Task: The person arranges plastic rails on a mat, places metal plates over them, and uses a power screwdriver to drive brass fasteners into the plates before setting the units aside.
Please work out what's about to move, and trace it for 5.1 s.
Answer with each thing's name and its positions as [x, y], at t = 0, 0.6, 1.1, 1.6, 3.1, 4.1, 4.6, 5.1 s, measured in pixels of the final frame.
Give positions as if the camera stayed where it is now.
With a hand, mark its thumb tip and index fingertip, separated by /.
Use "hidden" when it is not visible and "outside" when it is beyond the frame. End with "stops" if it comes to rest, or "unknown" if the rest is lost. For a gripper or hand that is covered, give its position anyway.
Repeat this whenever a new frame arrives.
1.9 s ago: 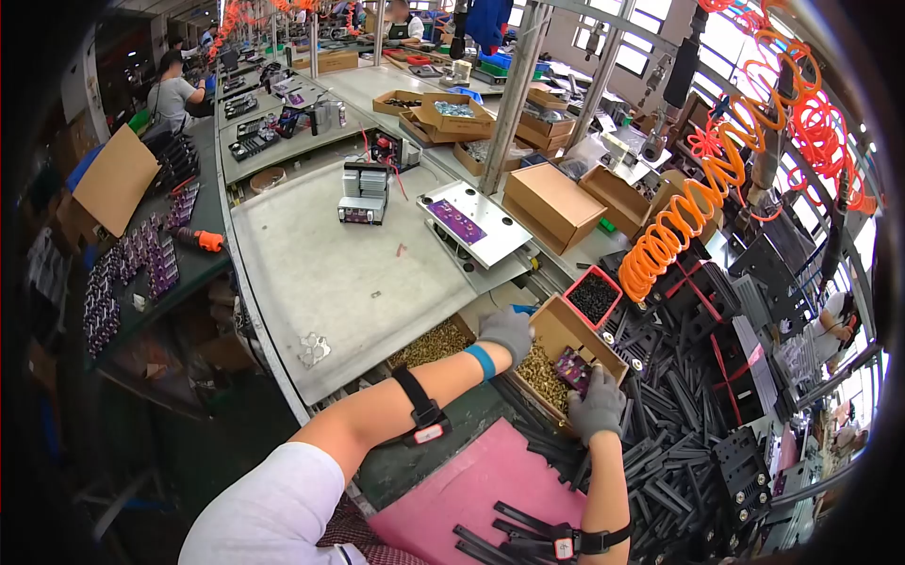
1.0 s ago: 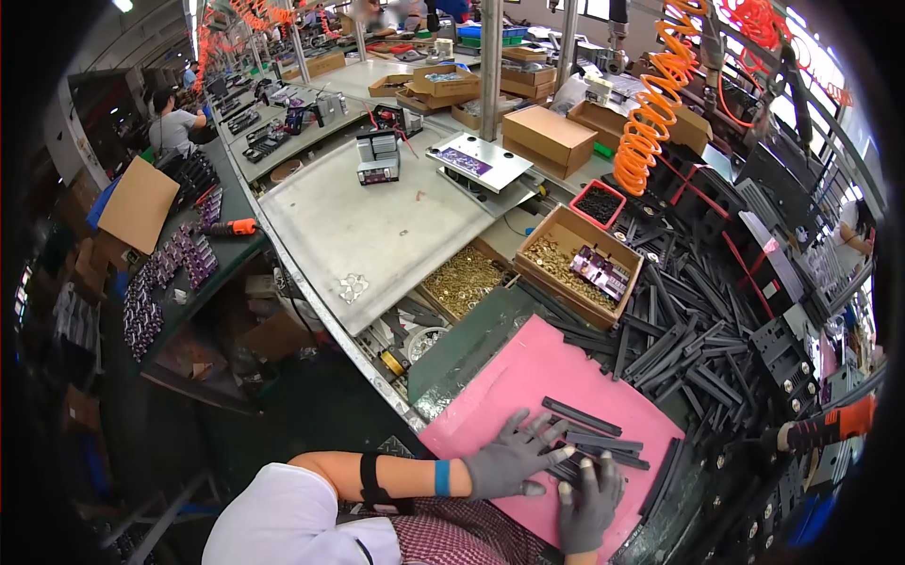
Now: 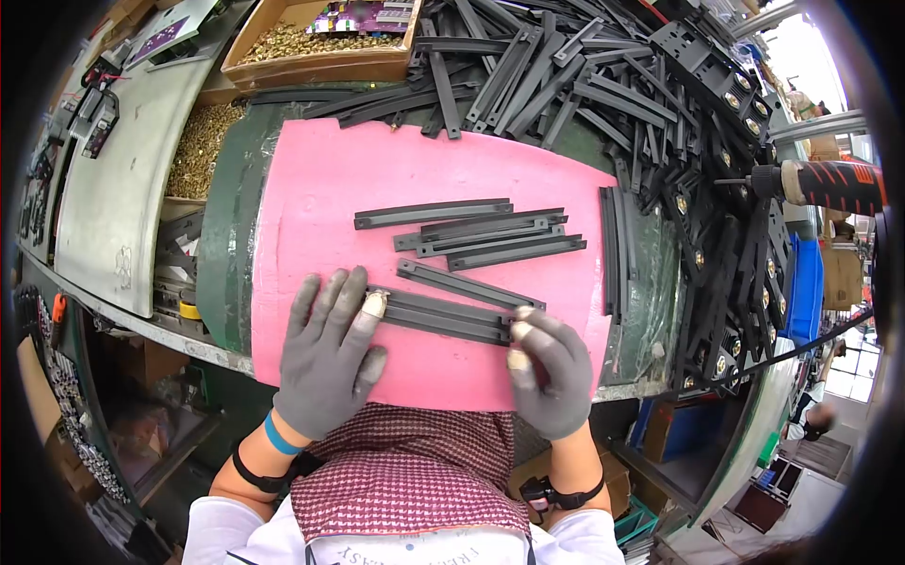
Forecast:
black metal plate with two terminals: hidden hidden hidden hidden hidden hidden [809, 311] [768, 294]
bunch of three black plastic rails: [445, 311] [431, 328] [390, 332] [343, 315] [233, 336] stops
bunch of four black plastic rails: [492, 239] [485, 242] [474, 258] [415, 247] [520, 303] [512, 305] [508, 308] [513, 299]
black plastic rail: [431, 213] [431, 213] [431, 213] [421, 226] [499, 251] [364, 207] stops
left hand: [384, 350]/[376, 293] [389, 353]/[399, 303] [325, 350]/[346, 318] [289, 331]/[296, 297] [428, 240]/[466, 213] [481, 360]/[509, 323] [507, 370]/[529, 328] [491, 311]/[498, 272]
right hand: [517, 350]/[520, 321] [549, 269]/[546, 233] [518, 276]/[511, 247] [457, 266]/[453, 244] [611, 335]/[602, 305] [578, 293]/[571, 273] [746, 300]/[760, 274] [765, 333]/[781, 292]

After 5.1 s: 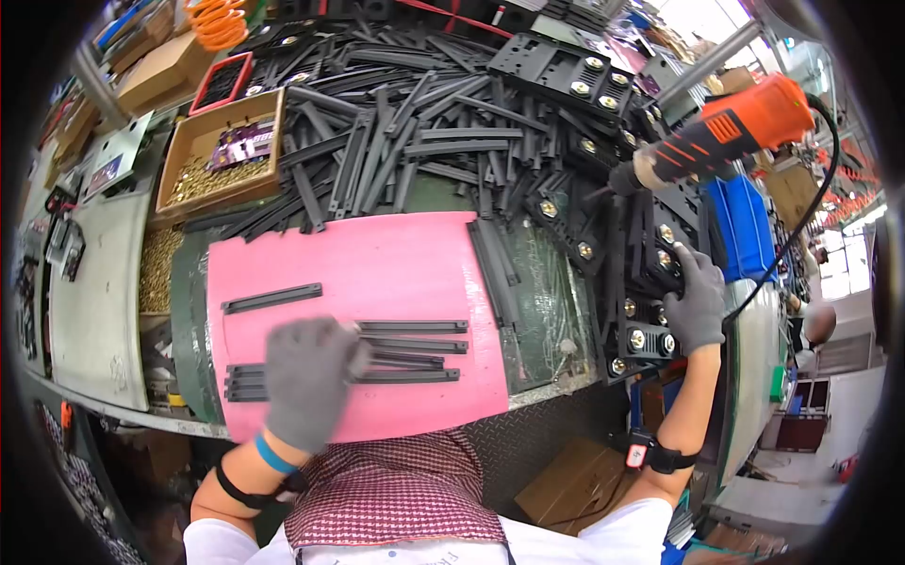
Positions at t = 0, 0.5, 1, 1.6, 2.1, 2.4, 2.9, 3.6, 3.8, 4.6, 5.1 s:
orange and black power screwdriver: [714, 137] [714, 137] [714, 137] [714, 137] [714, 137] [714, 137] [664, 94] [643, 367] [614, 415] [627, 371] [615, 306]
black metal plate with two terminals: [665, 254] [613, 303] [362, 325] [387, 324] [392, 319] [392, 319] [392, 319] [392, 319] [392, 319] [392, 319] [403, 329]
black metal plate with two terminals: hidden hidden [345, 394] [243, 335] [235, 328] stops
black plastic rail: [271, 298] [281, 339] stops
handful of brass screws: hidden hidden hidden hidden hidden hidden [170, 160] [370, 384] [382, 390] hidden hidden
brass screw: hidden hidden hidden hidden hidden hidden hidden hidden [398, 370] [415, 337] [448, 306]
left hand: [359, 353]/[351, 325] [254, 338]/[259, 324] [234, 266]/[259, 260] [185, 262]/[195, 259] [207, 170]/[212, 160] [208, 162]/[202, 166] [174, 141]/[177, 157] [371, 339]/[402, 366] [386, 344]/[420, 383] [379, 400]/[392, 394] [393, 417]/[394, 402]
right hand: [678, 292]/[681, 246] [628, 377]/[636, 349] [413, 455]/[394, 446] [394, 401]/[379, 376] [489, 279]/[498, 256] [596, 216]/[599, 194] [702, 110]/[666, 72] [643, 410]/[600, 347] [565, 492]/[612, 402] [629, 393]/[613, 328] [639, 294]/[580, 255]

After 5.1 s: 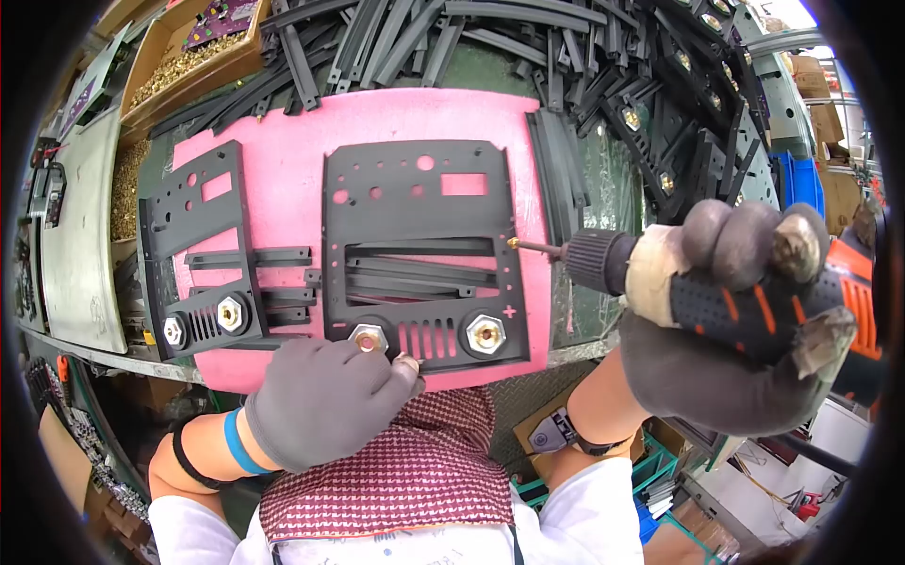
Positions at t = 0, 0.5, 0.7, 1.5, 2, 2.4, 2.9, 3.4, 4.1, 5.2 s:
orange and black power screwdriver: [749, 294] [671, 256] [661, 254] [726, 158] [547, 105] [497, 145] [460, 144] [487, 131] [499, 128] [498, 125]
black metal plate with two terminals: [421, 254] [430, 253] [429, 251] [433, 258] stops
left hand: [398, 383]/[400, 365] [397, 381]/[397, 360] [396, 376]/[394, 358] [454, 257]/[464, 205] [457, 253]/[469, 206] [451, 249]/[468, 207] [450, 249]/[468, 211] [450, 247]/[469, 206] [451, 252]/[471, 207] [456, 251]/[470, 212]
right hand: [834, 321]/[789, 221] [792, 241]/[724, 155] [777, 292]/[709, 156] [669, 124]/[628, 132] [746, 232]/[651, 147] [677, 253]/[616, 192] [648, 254]/[589, 143] [669, 273]/[612, 34] [670, 253]/[651, 31] [685, 288]/[673, 56]

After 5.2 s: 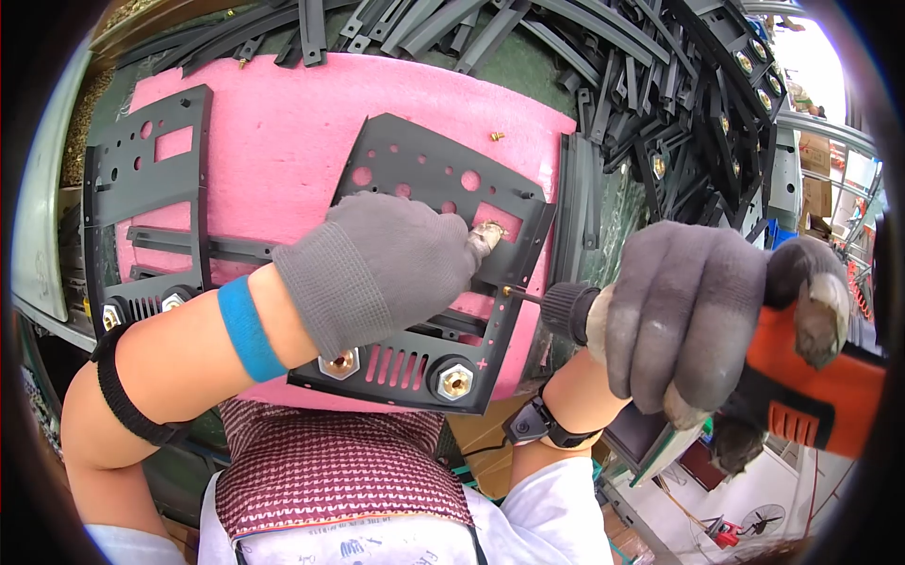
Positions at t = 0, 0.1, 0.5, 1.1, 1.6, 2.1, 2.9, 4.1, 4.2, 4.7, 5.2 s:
orange and black power screwdriver: [721, 353] [725, 356] [718, 357] [769, 406] [785, 215] outside outside [720, 492] [716, 482] [700, 481] [687, 470]
black metal plate with two terminals: [427, 268] [426, 267] [425, 268] [426, 268] [425, 285] [425, 285] [425, 285] [422, 287] [423, 296] [432, 293] [423, 291]
bunch of four black plastic rails: [452, 319] [452, 319] [452, 319] [452, 319] [452, 319] [452, 319] [452, 319] [452, 319] [452, 319] [420, 323] [405, 316]
brass screw: [506, 291] [505, 291] [505, 292] [506, 328] stops
brass screw: hidden hidden hidden hidden hidden [464, 319] [448, 326] [520, 341] [517, 343] stops
left hand: [452, 275]/[474, 230] [451, 278]/[474, 230] [447, 276]/[471, 230] [440, 270]/[473, 228] [434, 216]/[449, 275] [446, 332]/[465, 256] [445, 380]/[464, 332] [360, 423]/[377, 408] [354, 427]/[369, 414] [413, 347]/[418, 319] [356, 421]/[370, 396]
right hand: [719, 442]/[845, 320] [711, 449]/[845, 337] [772, 414]/[848, 349] unknown

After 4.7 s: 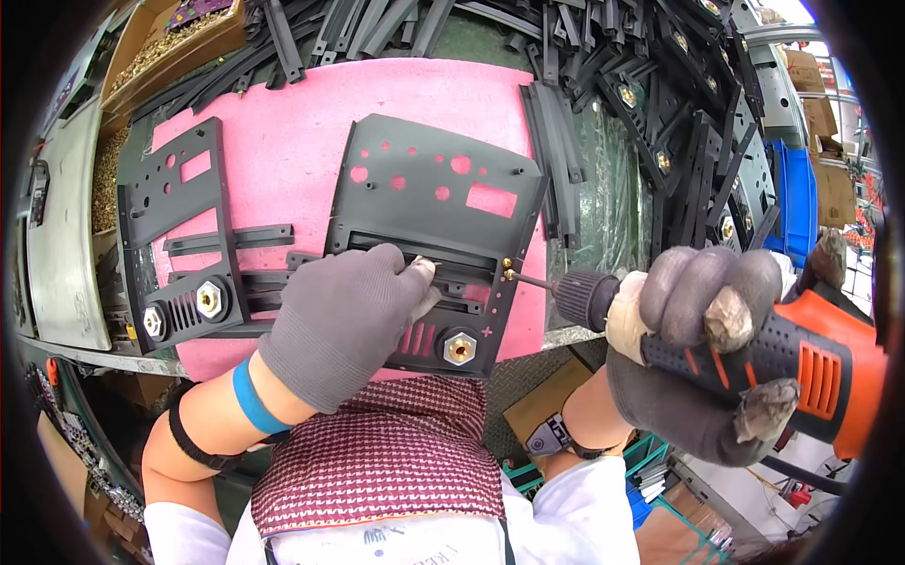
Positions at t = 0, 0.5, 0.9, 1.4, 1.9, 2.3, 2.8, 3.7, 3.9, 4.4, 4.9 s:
orange and black power screwdriver: [735, 350] [720, 351] [701, 349] [691, 327] [679, 303] [676, 351] [715, 366] [743, 471] [750, 429] [725, 399] [689, 394]
black metal plate with two terminals: [431, 247] [428, 252] [421, 256] [424, 255] [428, 256] [423, 256] [415, 261] [415, 261] [415, 261] [429, 257] [398, 254]
bunch of four black plastic rails: [421, 271] [412, 274] [412, 274] [412, 274] [444, 301] [391, 284] [402, 281] stops
brass screw: [509, 274] [512, 279] [503, 287] [499, 284] [495, 295] [493, 295] [467, 295] stops
brass screw: hidden hidden hidden hidden hidden hidden hidden [446, 280] [452, 286] [497, 295] [472, 305]
left hand: [420, 298]/[420, 269] [380, 386]/[390, 357] [367, 387]/[381, 366] [365, 384]/[383, 366] [442, 289]/[445, 268] [438, 293]/[437, 285] [397, 240]/[431, 255] [407, 254]/[436, 306] [397, 299]/[405, 318] [391, 381]/[383, 349] [336, 382]/[347, 361]
right hand: [768, 441]/[752, 343] [736, 433]/[724, 350] [699, 436]/[696, 350] [695, 427]/[694, 349] [688, 427]/[694, 340] [674, 380]/[655, 326] [784, 544]/[833, 369] unknown

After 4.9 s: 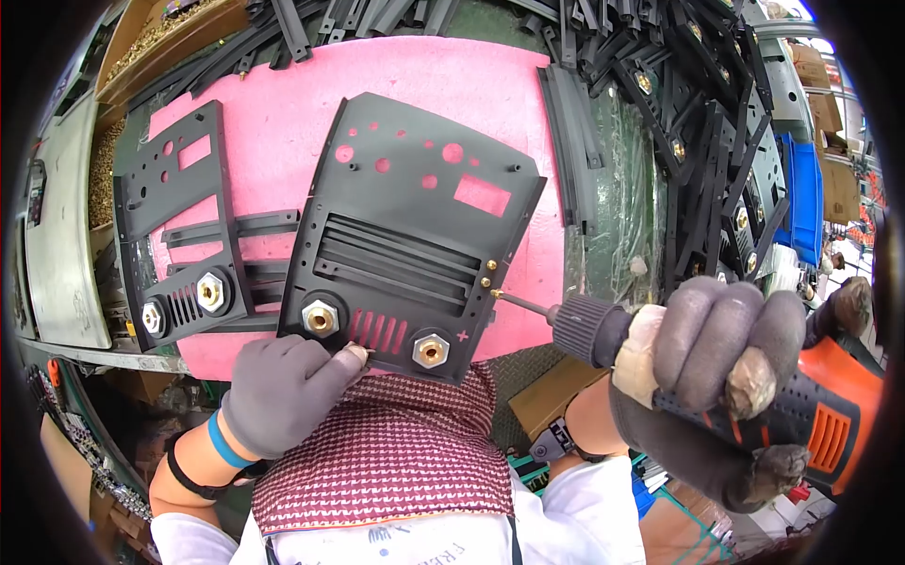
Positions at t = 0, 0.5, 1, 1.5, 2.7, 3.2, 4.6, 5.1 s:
orange and black power screwdriver: [728, 388] [695, 361] [642, 366] [710, 266] [800, 406] [804, 441] [703, 426] [681, 429]
black metal plate with two terminals: [412, 240] [406, 238] [397, 247] [410, 236] [409, 230] [409, 230] [431, 247] [432, 255]
bunch of four black plastic rails: [397, 264] [397, 264] [390, 271] [400, 252] [434, 283] [434, 283] [421, 266] [419, 275]
handful of brass screws: hidden hidden hidden hidden [384, 246] [411, 276] hidden hidden
brass screw: [496, 294] [472, 292] [448, 303] [472, 295] [482, 315] stops
brass screw: hidden hidden hidden hidden hidden [429, 284] [492, 341] [460, 342]
left hand: [347, 376]/[358, 354] [343, 374]/[355, 349] [330, 381]/[344, 360] [406, 312]/[409, 299] [437, 258]/[454, 210] [411, 217]/[425, 300] [389, 378]/[404, 362] [378, 385]/[396, 365]
right hand: [751, 513]/[756, 395] [749, 395]/[673, 350] [697, 414]/[602, 332] [801, 293]/[683, 254] unknown

